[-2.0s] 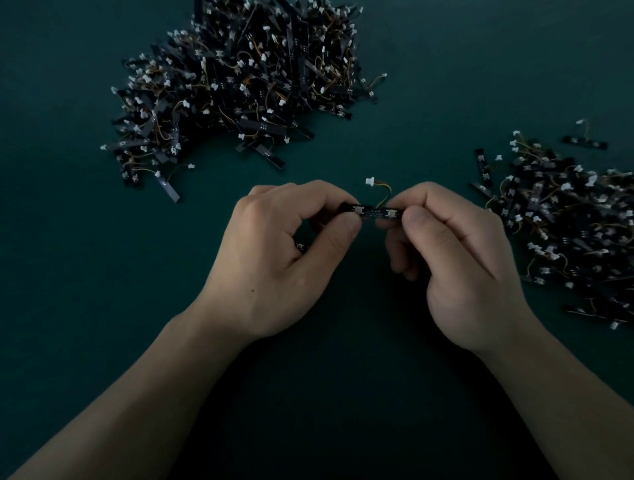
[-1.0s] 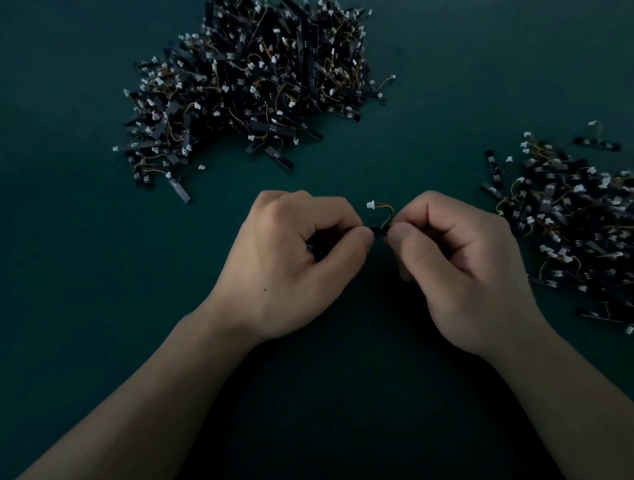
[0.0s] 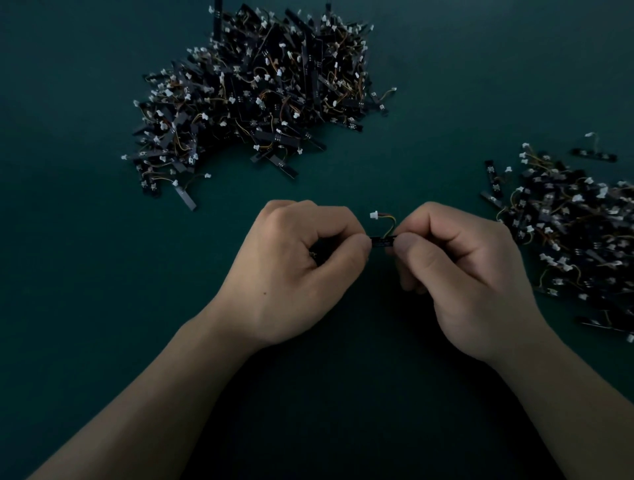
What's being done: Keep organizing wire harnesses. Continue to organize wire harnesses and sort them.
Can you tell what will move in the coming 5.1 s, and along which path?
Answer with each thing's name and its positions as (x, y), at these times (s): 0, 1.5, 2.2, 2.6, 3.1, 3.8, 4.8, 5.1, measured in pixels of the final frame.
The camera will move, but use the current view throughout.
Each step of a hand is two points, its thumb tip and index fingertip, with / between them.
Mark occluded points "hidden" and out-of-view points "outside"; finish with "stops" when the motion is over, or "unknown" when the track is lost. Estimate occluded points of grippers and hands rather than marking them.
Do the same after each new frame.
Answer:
black strip wire harness with white plug: hidden (343, 268) (373, 232) (374, 232) (380, 234) (379, 247) (379, 247) (374, 250)
left hand: (355, 232)/(351, 263) (299, 229)/(336, 214) (352, 220)/(360, 232) (367, 247)/(371, 251) (365, 223)/(359, 250) (358, 236)/(355, 262) (359, 233)/(348, 267) (355, 237)/(348, 269)
right hand: (403, 236)/(398, 263) (368, 262)/(366, 255) (380, 231)/(372, 247) (392, 227)/(377, 246) (397, 227)/(383, 252) (395, 239)/(382, 262) (391, 241)/(406, 284) (387, 238)/(403, 283)

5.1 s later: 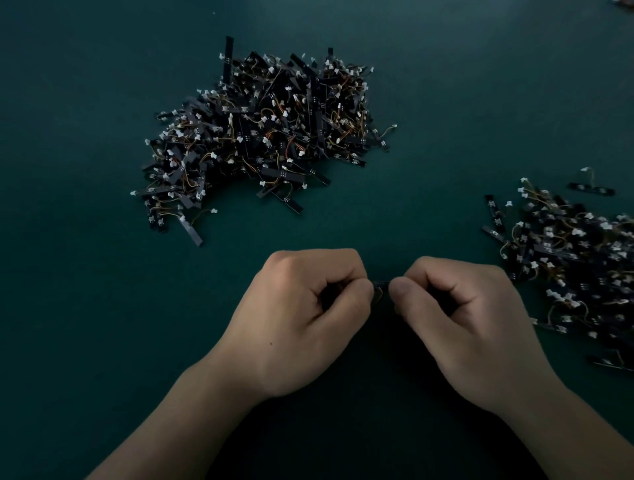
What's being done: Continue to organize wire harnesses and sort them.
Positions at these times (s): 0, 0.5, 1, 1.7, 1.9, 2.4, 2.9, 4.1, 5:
black strip wire harness with white plug: (380, 288) (383, 294) (381, 309) hidden hidden hidden hidden hidden hidden
black strip wire harness with white plug: hidden hidden hidden (331, 314) (334, 315) (340, 318) (383, 274) (385, 269) (381, 281)
left hand: (362, 277)/(355, 309) (361, 283)/(353, 309) (362, 289)/(360, 316) (317, 215)/(357, 213) (331, 226)/(359, 233) (339, 252)/(363, 252) (379, 276)/(368, 289) (362, 257)/(369, 283) (360, 274)/(342, 312)
right hand: (393, 279)/(410, 323) (399, 288)/(425, 332) (394, 307)/(445, 342) (462, 253)/(419, 241) (349, 333)/(325, 309) (357, 323)/(342, 310) (394, 275)/(386, 277) (400, 271)/(398, 302) (395, 277)/(399, 310)

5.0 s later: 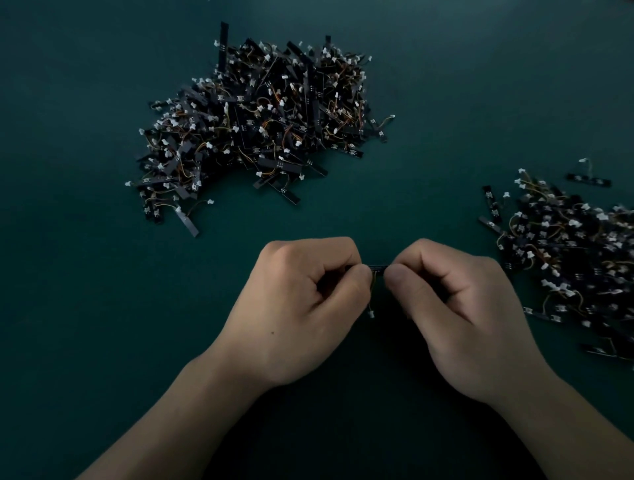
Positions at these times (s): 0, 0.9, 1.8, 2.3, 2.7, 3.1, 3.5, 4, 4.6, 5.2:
black strip wire harness with white plug: (377, 270) (385, 281) (388, 291) (387, 297) (427, 265) hidden hidden hidden hidden hidden
left hand: (357, 264)/(339, 302) (365, 273)/(347, 308) (369, 280)/(344, 314) (368, 285)/(345, 317) (365, 255)/(373, 255) (342, 246)/(306, 184) (339, 218)/(298, 149) (345, 253)/(355, 197) (351, 232)/(358, 211) (362, 227)/(365, 273)
right hand: (392, 267)/(395, 300) (400, 276)/(414, 313) (399, 291)/(414, 324) (396, 294)/(420, 328) (428, 274)/(440, 332) (425, 251)/(394, 282) (415, 248)/(387, 280) (414, 241)/(407, 206) (361, 285)/(366, 280) (383, 245)/(389, 239)

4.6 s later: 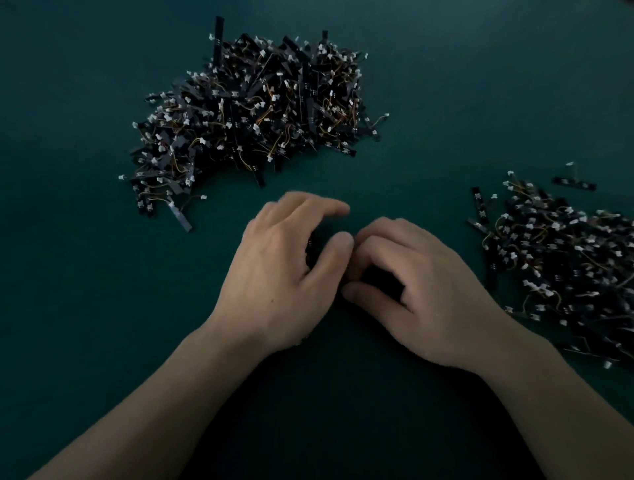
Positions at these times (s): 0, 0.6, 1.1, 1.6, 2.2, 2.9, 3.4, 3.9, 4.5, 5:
black strip wire harness with white plug: hidden (363, 243) (377, 251) (355, 241) (353, 253) (360, 249) (362, 248) (362, 256) stops
left hand: (340, 231)/(348, 210) (350, 228)/(352, 271) (351, 242)/(347, 258) (340, 222)/(339, 237) (365, 223)/(338, 269) (325, 234)/(320, 276) (339, 246)/(321, 277) (337, 247)/(318, 279) (340, 244)/(321, 279) (341, 249)/(322, 283)
right hand: (348, 283)/(354, 277) (371, 244)/(376, 239) (360, 252)/(384, 218) (363, 239)/(362, 258) (359, 247)/(370, 287) (382, 240)/(379, 277) (382, 238)/(376, 274) (373, 246)/(380, 281) (374, 249)/(378, 282) (375, 251)/(381, 283)

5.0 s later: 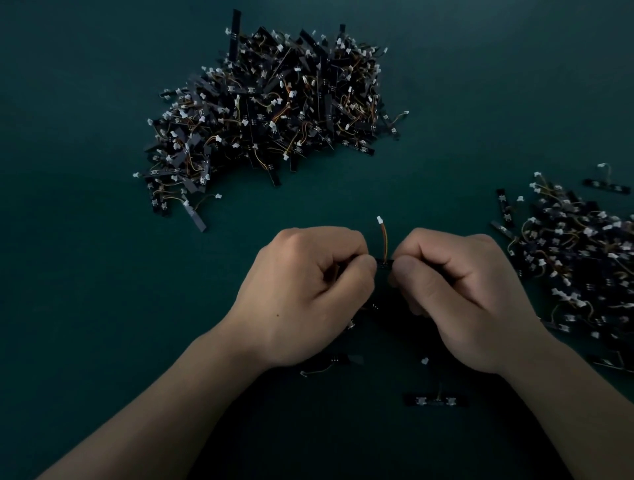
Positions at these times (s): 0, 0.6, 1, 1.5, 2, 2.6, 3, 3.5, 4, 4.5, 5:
black strip wire harness with white plug: (375, 307) (375, 307) (375, 307) (368, 302) (378, 267) (379, 253) (388, 247) (375, 260) (374, 261) (378, 249) (379, 258)
left hand: (361, 253)/(341, 288) (358, 249)/(338, 283) (358, 241)/(340, 273) (352, 219)/(372, 229) (363, 231)/(366, 270) (359, 261)/(372, 261) (369, 240)/(363, 260) (357, 228)/(346, 253) (348, 246)/(342, 289) (351, 247)/(350, 287) (356, 253)/(334, 290)
right hand: (398, 256)/(403, 289) (389, 259)/(394, 296) (384, 262)/(423, 306) (351, 300)/(357, 286) (383, 266)/(390, 273) (388, 256)/(383, 245) (408, 234)/(395, 216) (389, 242)/(390, 283) (391, 242)/(394, 282) (402, 234)/(400, 283) (391, 250)/(401, 292)

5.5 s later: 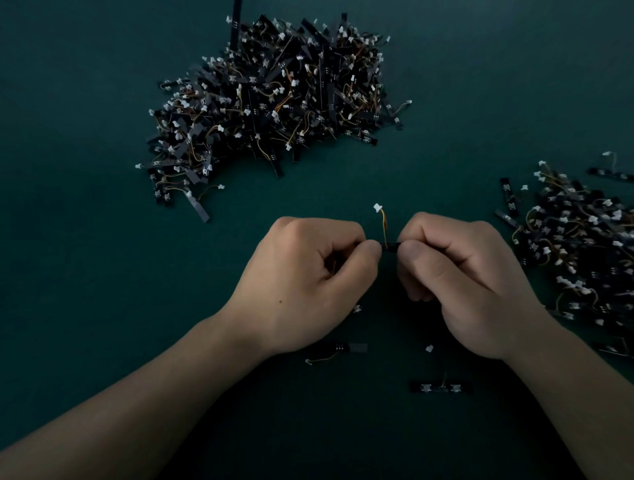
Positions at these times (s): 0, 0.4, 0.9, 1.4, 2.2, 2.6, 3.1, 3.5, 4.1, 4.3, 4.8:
black strip wire harness with white plug: (389, 246) (386, 246) (388, 253) (387, 260) hidden hidden hidden hidden hidden hidden hidden
black strip wire harness with white plug: (441, 387) (441, 387) (441, 387) (441, 387) (454, 386) (433, 358) (383, 243) (388, 238) (384, 240) (383, 244) (384, 246)
left hand: (366, 237)/(333, 280) (363, 237)/(327, 278) (365, 242)/(325, 277) (361, 242)/(336, 280) (442, 358)/(443, 342) (424, 306)/(417, 316) (362, 228)/(369, 229) (358, 213)/(358, 236) (347, 214)/(335, 261) (357, 226)/(340, 260) (360, 229)/(344, 261)
right hand: (403, 240)/(411, 279) (402, 240)/(409, 278) (402, 246)/(409, 282) (395, 259)/(407, 292) (444, 204)/(407, 224) (455, 197)/(412, 220) (383, 248)/(382, 237) (386, 232)/(385, 233) (404, 226)/(395, 267) (398, 235)/(401, 274) (400, 237)/(406, 278)

